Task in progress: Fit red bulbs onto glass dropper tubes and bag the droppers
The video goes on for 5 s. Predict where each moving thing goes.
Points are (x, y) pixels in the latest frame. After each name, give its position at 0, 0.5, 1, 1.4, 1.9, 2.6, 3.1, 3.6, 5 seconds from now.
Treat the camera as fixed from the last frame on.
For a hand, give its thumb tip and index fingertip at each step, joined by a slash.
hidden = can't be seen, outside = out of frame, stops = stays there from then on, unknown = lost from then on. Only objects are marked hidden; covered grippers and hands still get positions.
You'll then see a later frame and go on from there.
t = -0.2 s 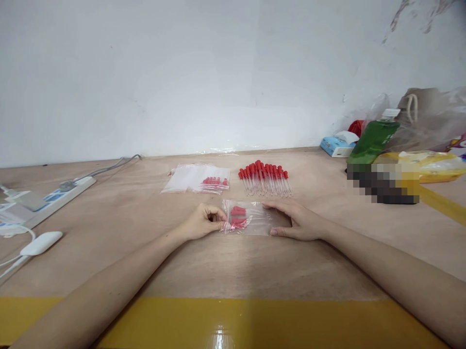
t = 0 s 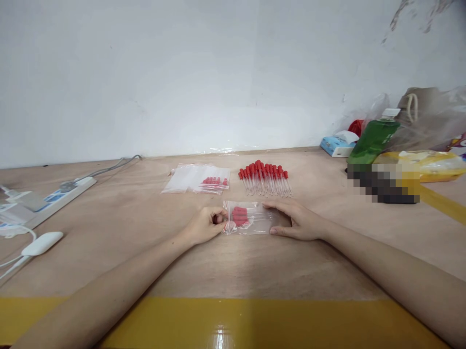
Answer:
glass dropper with red bulb: hidden hidden (244, 181) (239, 177) (204, 201) (215, 219) (228, 221) (233, 225) (237, 223)
left hand: (232, 223)/(226, 225) (227, 203)/(227, 203) (247, 167)/(242, 172) (242, 161)/(236, 163) (192, 191)/(187, 188) (206, 220)/(203, 215) (217, 225)/(218, 219) (223, 230)/(222, 224) (222, 223)/(214, 227)

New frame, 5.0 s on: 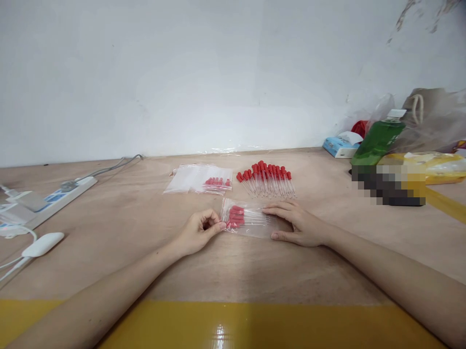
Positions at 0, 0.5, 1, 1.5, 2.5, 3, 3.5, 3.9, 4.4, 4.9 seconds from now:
clear zip bag: (248, 219) (248, 221) (244, 223) (224, 219) (216, 184) stops
clear zip bag: hidden hidden hidden hidden hidden (186, 177) (190, 168) (248, 224) (251, 219) (251, 218)
left hand: (226, 224)/(218, 229) (230, 227)/(223, 216) (233, 213)/(224, 202) (214, 210)/(200, 213) (198, 187)/(196, 187) (202, 182)/(198, 182) (194, 180)/(197, 182) (239, 241)/(251, 225) (238, 221)/(230, 217) (237, 217)/(239, 229)
right hand: (275, 238)/(262, 213) (275, 238)/(262, 213) (275, 240)/(258, 214) (275, 234)/(261, 212) (275, 236)/(261, 212) (275, 237)/(261, 213) (275, 238)/(261, 213) (273, 213)/(265, 202) (264, 235)/(256, 209) (269, 235)/(259, 207)

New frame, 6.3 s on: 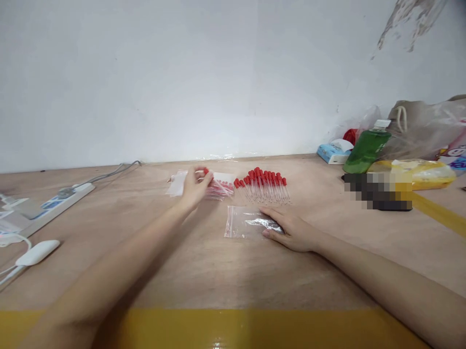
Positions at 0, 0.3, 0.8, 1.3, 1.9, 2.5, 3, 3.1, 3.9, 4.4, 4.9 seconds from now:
glass dropper with red bulb: (216, 181) (209, 207) (242, 227) (236, 229) (243, 229) stops
glass dropper with red bulb: hidden hidden hidden hidden (241, 192) (243, 192) (202, 210) (207, 208) (245, 226) stops
left hand: (212, 173)/(208, 169) (204, 201)/(196, 198) (230, 224)/(234, 218) (227, 221)/(220, 225) (224, 199)/(223, 198) (239, 182)/(234, 182) (191, 199)/(186, 198) (198, 201)/(193, 200) (235, 230)/(229, 212) (223, 215)/(220, 210) (240, 188)/(245, 189)
right hand: (267, 233)/(259, 210) (267, 233)/(259, 211) (267, 233)/(258, 211) (270, 238)/(261, 209) (272, 245)/(258, 219) stops

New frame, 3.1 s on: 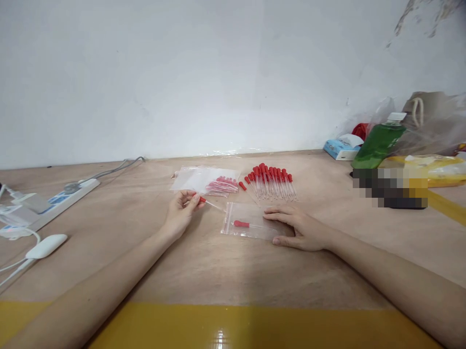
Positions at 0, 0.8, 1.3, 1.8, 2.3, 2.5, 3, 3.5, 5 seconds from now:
glass dropper with red bulb: (211, 205) (250, 223) stops
glass dropper with red bulb: (248, 193) (248, 193) (248, 193) (250, 194) (229, 182) (197, 202) (212, 210) (243, 216) (247, 218)
left hand: (202, 197)/(197, 196) (240, 227)/(233, 209) (227, 212)/(225, 207) (244, 185)/(249, 185) (216, 179)/(219, 180) (180, 204)/(183, 200) (199, 211)/(199, 208) (232, 210)/(225, 203) (241, 184)/(241, 187)

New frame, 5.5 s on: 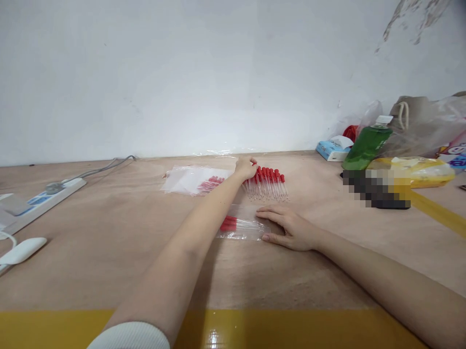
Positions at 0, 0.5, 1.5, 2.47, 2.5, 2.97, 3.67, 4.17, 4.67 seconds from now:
glass dropper with red bulb: (253, 178) (208, 181) (205, 204) (230, 214) (230, 214) (233, 216) (237, 219) hidden hidden
left hand: (258, 166)/(257, 164) (201, 168)/(198, 164) (196, 195)/(191, 195) (221, 214)/(215, 208) (220, 214)/(215, 209) (218, 213)/(218, 212) (218, 191)/(217, 192) (255, 173)/(251, 168) (256, 173)/(250, 170)

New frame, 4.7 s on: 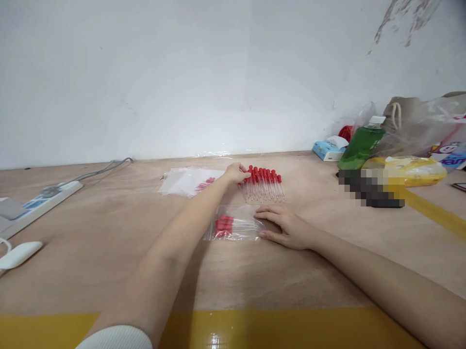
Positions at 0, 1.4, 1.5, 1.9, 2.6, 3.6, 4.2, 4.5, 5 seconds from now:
glass dropper with red bulb: (247, 181) (194, 204) (200, 207) (216, 213) (226, 213) (229, 214) hidden hidden hidden
left hand: (253, 174)/(247, 171) (185, 199)/(182, 197) (191, 201)/(188, 199) (208, 214)/(200, 209) (216, 210)/(211, 217) (222, 215)/(214, 212) (216, 211)/(207, 203) stops

